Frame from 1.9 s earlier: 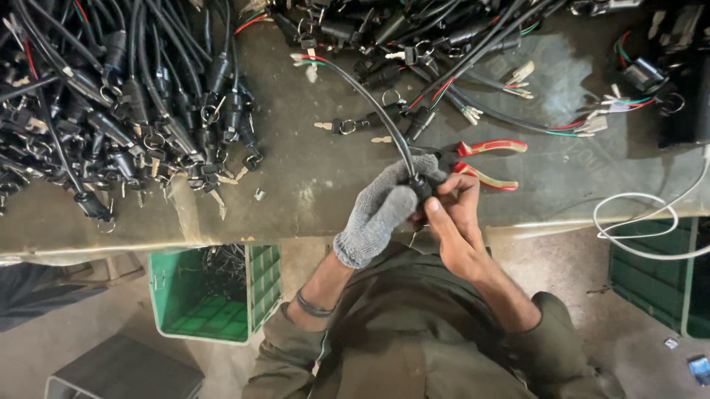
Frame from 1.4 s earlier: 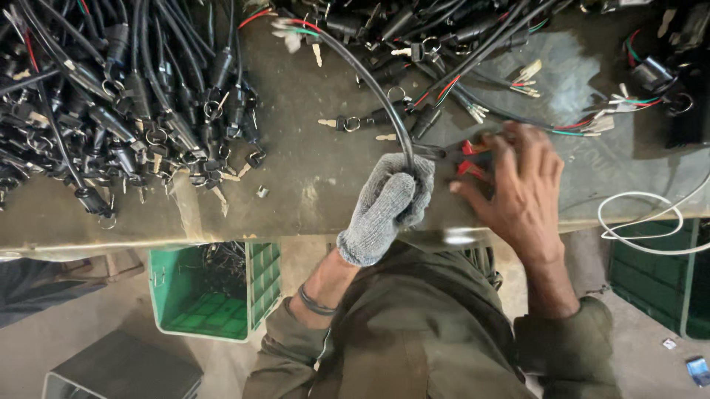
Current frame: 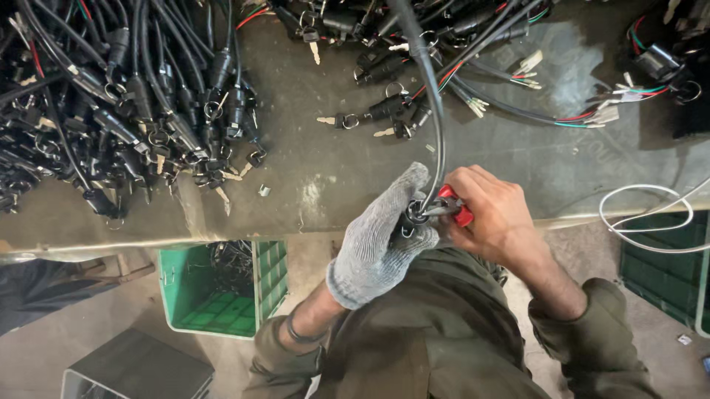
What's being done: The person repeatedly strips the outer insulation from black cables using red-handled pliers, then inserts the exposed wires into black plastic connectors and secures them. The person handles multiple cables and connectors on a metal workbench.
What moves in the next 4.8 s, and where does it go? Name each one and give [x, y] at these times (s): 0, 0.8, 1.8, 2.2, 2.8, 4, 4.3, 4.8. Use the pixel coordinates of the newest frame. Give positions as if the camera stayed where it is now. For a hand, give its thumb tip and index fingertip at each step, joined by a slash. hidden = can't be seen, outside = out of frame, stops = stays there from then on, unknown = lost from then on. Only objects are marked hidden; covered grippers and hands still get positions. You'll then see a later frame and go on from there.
red-handled pliers: [453, 207] [458, 212] [455, 204] [452, 204] [465, 157] [459, 164] stops
black ignition switch with cable: [433, 186] [445, 185] [451, 180] [452, 177] [430, 185] [416, 210] [417, 210] [413, 203]
left hand: [432, 239]/[412, 177] [418, 215]/[415, 172] [430, 223]/[413, 163] [424, 222]/[408, 167] [405, 231]/[419, 184] [413, 224]/[410, 198] [407, 222]/[410, 200] [409, 215]/[404, 188]
right hand: [446, 218]/[454, 190] [448, 215]/[461, 202] [443, 209]/[455, 192] [442, 209]/[459, 197] [441, 192]/[462, 157] [436, 219]/[442, 216] [431, 220]/[441, 215] [420, 207]/[422, 199]

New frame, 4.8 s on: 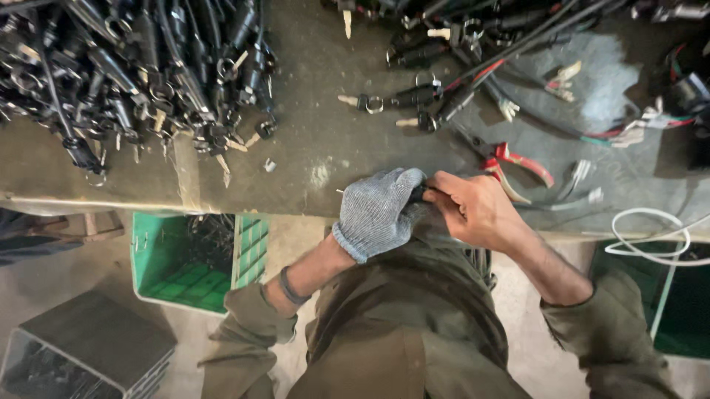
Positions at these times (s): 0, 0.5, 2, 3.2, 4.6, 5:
black ignition switch with cable: [456, 103] [456, 103] [427, 180] [431, 199] [432, 212] [383, 168]
left hand: [417, 204]/[418, 177] [105, 41]/[51, 7] [416, 197]/[415, 158] [426, 228]/[422, 183] [417, 234]/[413, 205] [374, 207]/[397, 203]
right hand: [429, 198]/[432, 190] [505, 92]/[497, 59] [462, 185]/[464, 170] [447, 210]/[444, 200] [482, 220]/[501, 189] [504, 169]/[551, 115]

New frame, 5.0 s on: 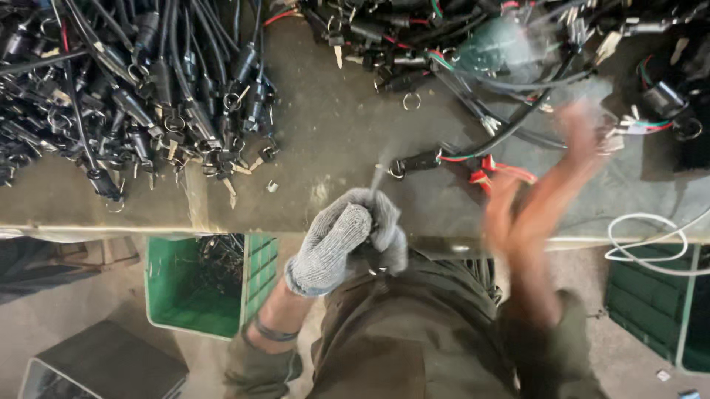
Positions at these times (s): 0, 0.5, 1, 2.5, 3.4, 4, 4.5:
black ignition switch with cable: [377, 186] [405, 215] [400, 217] [396, 209] [428, 195] [426, 194] [415, 176]
left hand: [370, 222]/[393, 219] [424, 228]/[411, 205] [407, 232]/[397, 213] [429, 227]/[393, 188] [425, 237]/[417, 196] [433, 239]/[429, 196] [405, 215]/[411, 193]
right hand: [495, 182]/[532, 129] [437, 218]/[431, 197] [436, 218]/[432, 196] [428, 225]/[426, 201] [434, 224]/[421, 224] [436, 218]/[418, 203] [456, 195]/[497, 170]

